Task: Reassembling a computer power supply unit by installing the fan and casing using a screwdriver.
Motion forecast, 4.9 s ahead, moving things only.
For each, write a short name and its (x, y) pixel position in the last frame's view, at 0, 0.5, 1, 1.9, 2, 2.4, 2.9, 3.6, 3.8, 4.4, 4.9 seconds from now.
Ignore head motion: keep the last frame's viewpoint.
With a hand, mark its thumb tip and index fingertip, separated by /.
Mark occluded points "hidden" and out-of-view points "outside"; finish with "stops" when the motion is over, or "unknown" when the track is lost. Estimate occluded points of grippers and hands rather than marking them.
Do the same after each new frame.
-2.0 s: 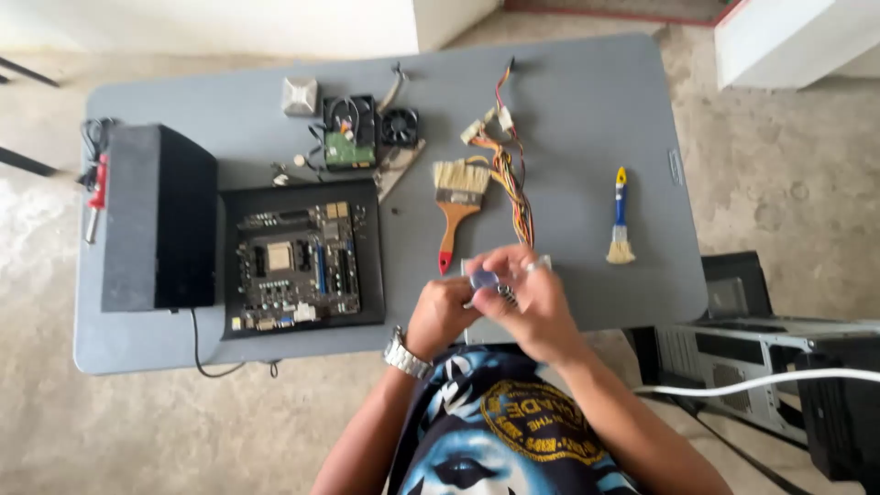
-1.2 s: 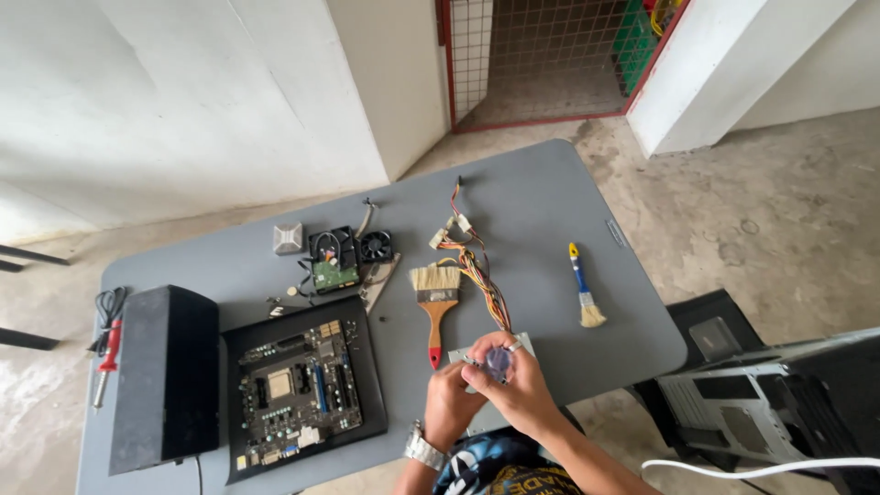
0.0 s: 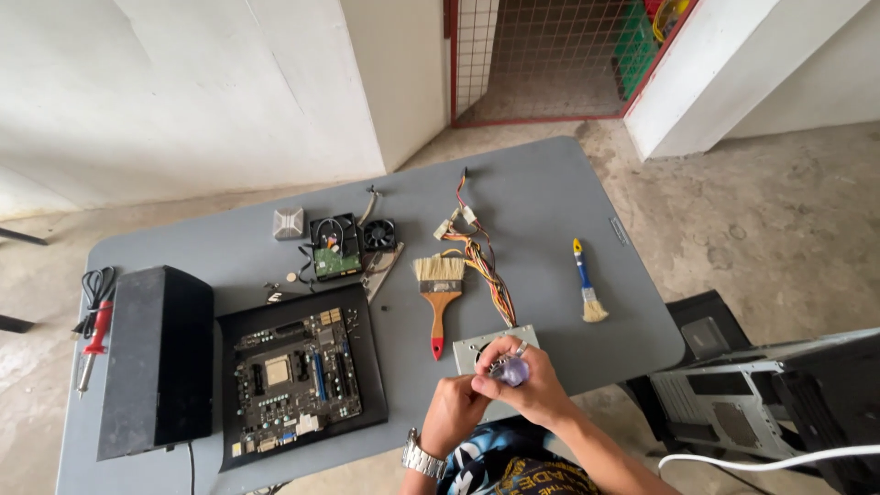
screwdriver with clear purple handle: (510, 371) (509, 362) (549, 329) (621, 310) (608, 311) (592, 304) (585, 290) (552, 278) (556, 288) (560, 303) (564, 299)
round wire fan grille: (492, 363) (492, 363) (492, 363) (492, 363) (492, 363) (492, 363) (492, 363) (498, 360) (500, 367) (459, 356) (400, 330)
left hand: (490, 383)/(472, 406) (475, 399)/(473, 381) (487, 385)/(486, 379) (488, 372)/(474, 380) (484, 370)/(472, 383) (427, 378)/(430, 391) (458, 376)/(455, 382) (502, 376)/(490, 361) (502, 381)/(489, 364) (467, 368)/(449, 355) (408, 331)/(387, 328)
right hand: (475, 381)/(484, 370) (475, 368)/(487, 361) (548, 311)/(555, 322) (626, 290)/(628, 296) (606, 292)/(614, 302) (587, 282)/(596, 299) (587, 264)/(587, 282) (548, 290)/(536, 274) (550, 288)/(559, 270) (553, 306)/(553, 290) (560, 300)/(557, 286)

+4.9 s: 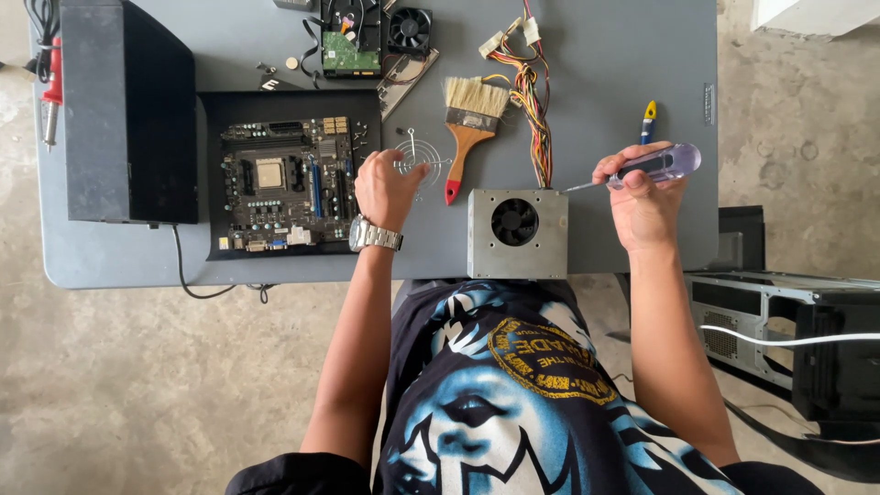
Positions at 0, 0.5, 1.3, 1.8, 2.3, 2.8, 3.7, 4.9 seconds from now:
screwdriver with clear purple handle: (637, 170) (638, 172) (627, 165) (614, 175) (629, 183) (653, 148) (678, 153) (630, 150)
round wire fan grille: (415, 164) (422, 96) (473, 0) (480, 14) (482, 6) (482, 6) (482, 6) hidden
left hand: (425, 167)/(400, 157) (439, 107)/(415, 92) (467, 12)/outside (467, 5)/(478, 5) (462, 10)/(483, 1) (559, 180)/(571, 165) (588, 185)/(585, 188) (587, 183)/(605, 166)
right hand: (633, 171)/(633, 153) (627, 182)/(626, 159) (619, 190)/(604, 158) (590, 175)/(596, 167) (615, 195)/(606, 176) (655, 168)/(612, 158) (657, 126)/(683, 102) (639, 136)/(665, 103)

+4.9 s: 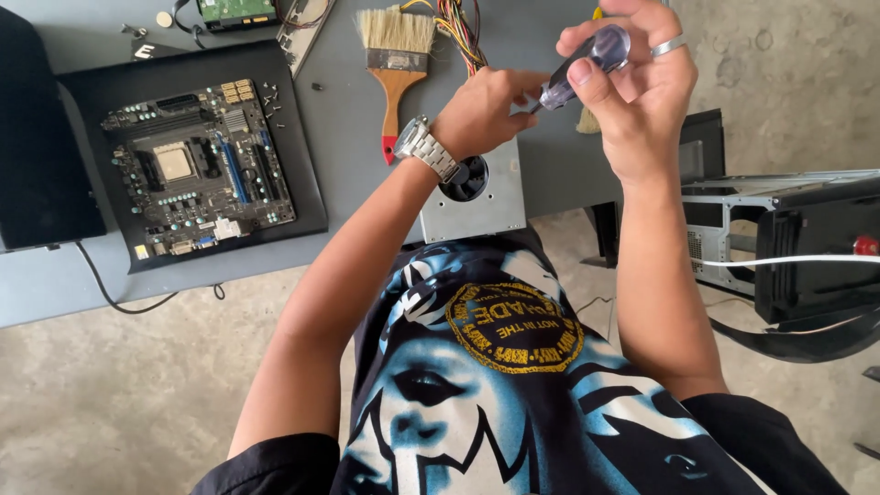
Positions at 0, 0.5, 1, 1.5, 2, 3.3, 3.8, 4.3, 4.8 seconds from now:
screwdriver with clear purple handle: (567, 80) (580, 77) (605, 90) (671, 155) (637, 218) (619, 278) (594, 264) (567, 274) (587, 248)
left hand: (532, 120)/(548, 97) (544, 114)/(535, 116) (518, 141)/(509, 123) (514, 135)/(505, 130) (456, 129)/(452, 131) (546, 248)/(552, 248) (527, 234)/(534, 225) (529, 234)/(528, 225) (527, 234)/(521, 224)
right hand: (574, 61)/(601, 12) (563, 82)/(616, 9) (582, 87)/(595, 51) (682, 145)/(684, 133) (650, 205)/(653, 199) (578, 276)/(588, 261) (567, 307)/(584, 300) (551, 317)/(566, 318) (588, 263)/(605, 282)

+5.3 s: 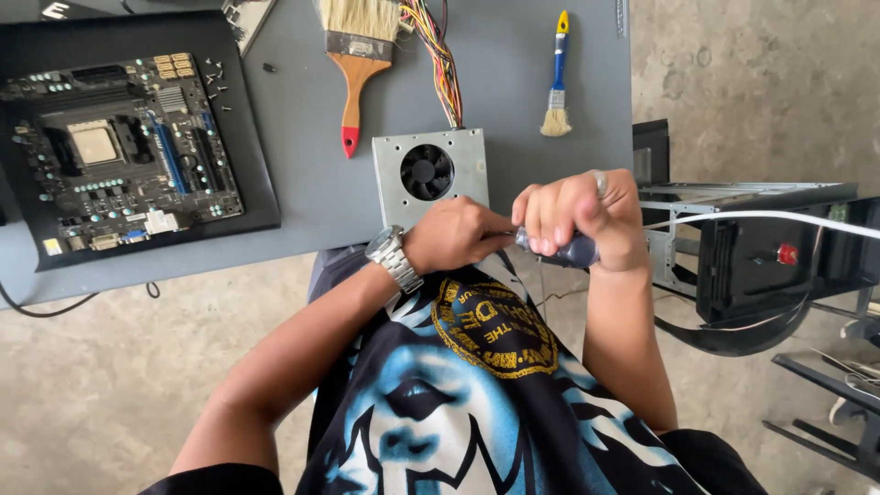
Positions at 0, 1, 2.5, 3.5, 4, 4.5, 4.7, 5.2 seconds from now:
screwdriver with clear purple handle: (547, 243) (559, 231) (580, 227) (609, 121) (643, 203) (637, 187) (629, 186) (605, 169)
left hand: (510, 240)/(522, 226) (519, 241)/(530, 219) (486, 232)/(484, 227) (493, 229)/(478, 230) (485, 221)/(481, 225) (486, 216)/(482, 220) (486, 215)/(480, 221) (371, 188)/(365, 204)
right hand: (585, 204)/(562, 246) (581, 265)/(565, 230) (559, 220)/(562, 221) (653, 81)/(613, 102) (700, 174)/(658, 191) (696, 155)/(655, 173) (692, 152)/(650, 172) (662, 133)/(624, 154)

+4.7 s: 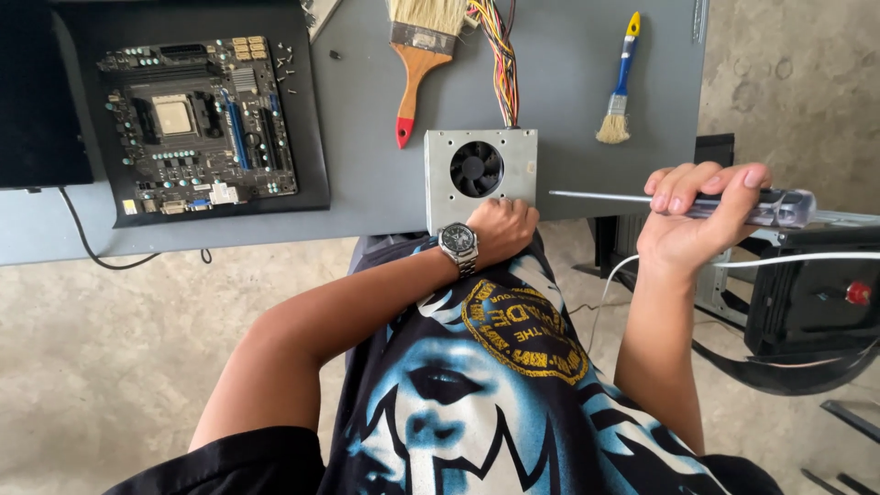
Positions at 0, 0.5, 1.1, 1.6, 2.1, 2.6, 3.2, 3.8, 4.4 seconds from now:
screwdriver with clear purple handle: (687, 202) (663, 182) (544, 95) (548, 99) (567, 106) (565, 113) (559, 128) stops
left hand: (528, 217)/(521, 222) (418, 180)/(411, 194) (375, 171)/(372, 177) (334, 161)/(381, 153) (343, 161)/(391, 159) (349, 161)/(393, 161) (352, 161)/(394, 161) (364, 162)/(393, 163) (430, 150)/(427, 142)
right hand: (763, 173)/(712, 190) (732, 151)/(686, 169) (566, 40)/(556, 75) (597, 51)/(568, 76) (621, 61)/(594, 84) (612, 80)/(605, 97) (606, 101)/(597, 111) (607, 102)/(599, 115) (611, 97)/(605, 107)

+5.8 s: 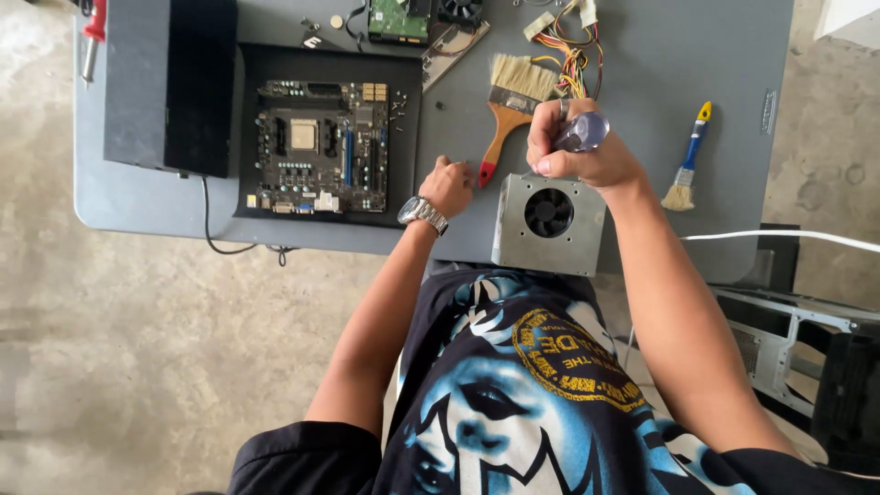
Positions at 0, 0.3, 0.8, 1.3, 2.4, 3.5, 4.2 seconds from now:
screwdriver with clear purple handle: (571, 138) (584, 141) (569, 146) (579, 168) (589, 130) (612, 120) (606, 132)
left hand: (468, 184)/(471, 181) (512, 162)/(526, 139) (531, 176)/(520, 174) (534, 184)/(510, 181) (561, 171)/(532, 171) (555, 168)/(529, 166) (548, 164)/(523, 165)
right hand: (532, 170)/(542, 157) (538, 161)/(573, 132) (541, 188)/(537, 126) (557, 187)/(575, 201) (545, 131)/(587, 96) (567, 128)/(598, 80) (574, 128)/(581, 108)

